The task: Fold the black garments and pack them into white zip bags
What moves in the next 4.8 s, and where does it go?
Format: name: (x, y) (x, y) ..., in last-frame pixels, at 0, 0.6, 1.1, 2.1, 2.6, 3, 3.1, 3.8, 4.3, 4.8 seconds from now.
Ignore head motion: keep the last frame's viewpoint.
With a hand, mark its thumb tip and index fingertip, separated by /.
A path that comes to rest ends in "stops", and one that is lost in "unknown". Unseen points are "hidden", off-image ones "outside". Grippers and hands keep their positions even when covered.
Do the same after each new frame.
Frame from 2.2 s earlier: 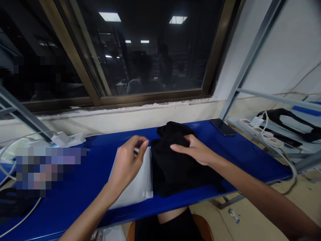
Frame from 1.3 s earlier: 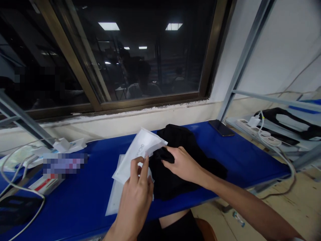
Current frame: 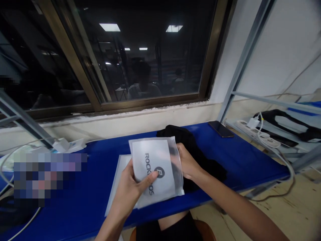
white ROCKBROS zip bag: (155, 170) (140, 154) (135, 159) (130, 135) (138, 142) (139, 140) (140, 141) (135, 145) stops
black garment: (193, 151) (193, 151) (193, 151) (193, 151) (193, 151) (182, 157) (182, 158) (183, 158) (183, 158) (184, 162)
left hand: (160, 173)/(152, 160) (121, 151)/(116, 144) (162, 146)/(165, 149) (128, 137)/(129, 137) (142, 140)/(138, 131) (146, 140)/(142, 134) (146, 140)/(142, 134) (171, 132)/(171, 122) (178, 130)/(175, 127) (177, 157)/(177, 148)
right hand: (157, 156)/(157, 155) (165, 151)/(162, 155) (162, 151)/(156, 154) (149, 152)/(149, 156) (180, 149)/(178, 151) (184, 131)/(185, 128) (185, 133)/(185, 129) (192, 129)/(191, 124) (193, 133)/(193, 130) (193, 149)/(188, 145)

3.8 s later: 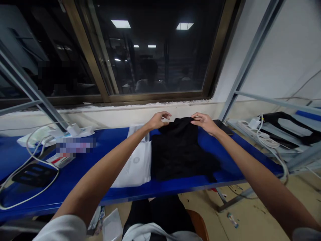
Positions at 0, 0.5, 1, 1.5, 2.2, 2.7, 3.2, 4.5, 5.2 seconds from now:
black garment: (180, 147) (179, 146) (180, 150) (181, 148) (181, 149) (177, 150) (178, 149) (183, 149) (164, 151)
left hand: (171, 124)/(172, 116) (177, 122)/(175, 119) (175, 146)/(175, 139) (172, 145)/(177, 144) (165, 158)/(168, 155) (157, 147)/(161, 145) (153, 145)/(158, 142) (173, 151)/(173, 154) (170, 173)/(170, 174)
right hand: (190, 122)/(191, 119) (192, 126)/(192, 124) (190, 141)/(186, 138) (200, 138)/(197, 141) (202, 150)/(193, 145) (200, 144)/(200, 143) (200, 140)/(199, 141) (212, 154)/(203, 157) (159, 141)/(152, 145)

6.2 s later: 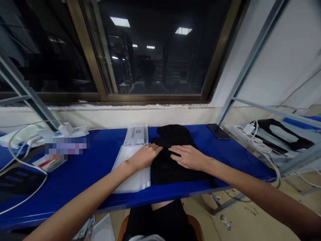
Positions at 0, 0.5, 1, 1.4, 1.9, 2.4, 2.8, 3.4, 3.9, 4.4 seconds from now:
black garment: (166, 154) (169, 150) (168, 159) (168, 161) (176, 152) (173, 155) (159, 160) (167, 154) (169, 159) hidden
white ROCKBROS zip bag: (132, 173) (132, 173) (132, 173) (132, 173) (132, 173) (131, 165) (148, 148) (165, 153) (168, 155) (171, 158)
left hand: (150, 154)/(163, 149) (158, 139)/(164, 130) (162, 145)/(164, 146) (163, 146)/(164, 145) (145, 155)/(141, 153) (139, 164)/(142, 165) (136, 176)/(151, 147) (156, 178)/(160, 156) (153, 157)/(149, 145) (155, 160)/(151, 149)
right hand: (178, 158)/(171, 157) (181, 140)/(182, 138) (183, 155)/(183, 152) (181, 154)/(174, 145) (178, 141)/(174, 144) (170, 152)/(169, 147) (155, 161)/(154, 155) (153, 159)/(155, 146) (161, 164)/(161, 152) (161, 159)/(165, 150)

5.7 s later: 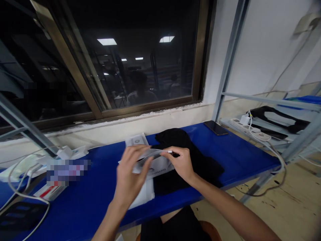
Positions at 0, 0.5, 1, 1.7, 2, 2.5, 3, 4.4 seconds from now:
white ROCKBROS zip bag: (150, 163) (142, 167) (158, 164) (133, 141) (136, 145) stops
black garment: (193, 161) (193, 161) (193, 161) (193, 161) (193, 161) (193, 161) (193, 161) (181, 151)
left hand: (151, 159)/(150, 151) (169, 156)/(171, 159) (128, 151)/(128, 152) (126, 134)/(122, 132) (129, 141)/(128, 141) (127, 139)/(131, 143) (129, 141)/(131, 147) (173, 154)/(172, 154)
right hand: (162, 152)/(162, 154) (171, 157)/(163, 161) (180, 147)/(179, 153) (145, 147)/(143, 147) (125, 144)/(126, 139) (125, 147)/(126, 143) (133, 137)/(132, 135) (197, 136)/(195, 137)

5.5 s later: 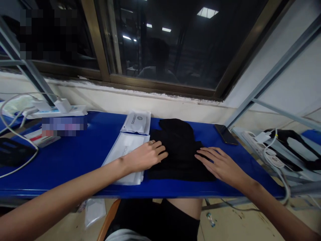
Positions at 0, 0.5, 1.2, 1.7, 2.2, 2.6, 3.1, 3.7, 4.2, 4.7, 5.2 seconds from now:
black garment: (180, 153) (178, 151) (180, 151) (183, 149) (180, 154) (165, 153) (169, 145) (162, 137) (165, 133) (166, 144) (170, 137)
left hand: (160, 156)/(165, 156) (158, 147)/(163, 144) (169, 146)/(172, 142) (176, 134)/(181, 134) (172, 172)/(171, 174) (172, 176)/(170, 177) (162, 151)/(169, 152) (160, 130)/(165, 122) (156, 125)/(156, 122) (155, 125)/(157, 125) (144, 153)/(143, 144)
right hand: (207, 163)/(193, 157) (205, 150)/(203, 147) (199, 146)/(196, 144) (204, 147)/(204, 142) (206, 150)/(200, 151) (156, 142)/(153, 145) (168, 127)/(168, 126) (169, 131)/(168, 124) (175, 125)/(178, 129) (164, 138)/(164, 135) (167, 132)/(167, 129)

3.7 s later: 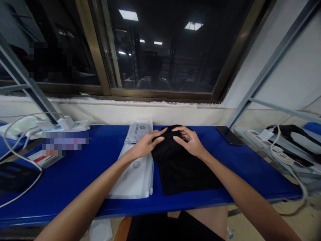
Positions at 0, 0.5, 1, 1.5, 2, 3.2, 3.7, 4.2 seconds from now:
black garment: (168, 145) (170, 141) (172, 151) (177, 144) (179, 140) (194, 132) hidden hidden
white ROCKBROS zip bag: (133, 173) (133, 173) (133, 173) (133, 168) (149, 159) (178, 133) (182, 145) (184, 148)
left hand: (165, 138)/(169, 129) (160, 133)/(160, 131) (160, 134)/(161, 133) (151, 163)/(149, 153) (142, 169)/(144, 156) (170, 140)/(170, 123) (181, 145)/(177, 135) (182, 149)/(178, 136)
right hand: (175, 138)/(172, 131) (180, 132)/(183, 135) (170, 146)/(169, 143) (172, 139)/(172, 136) (179, 133)/(176, 131) (181, 132)/(183, 128) unknown

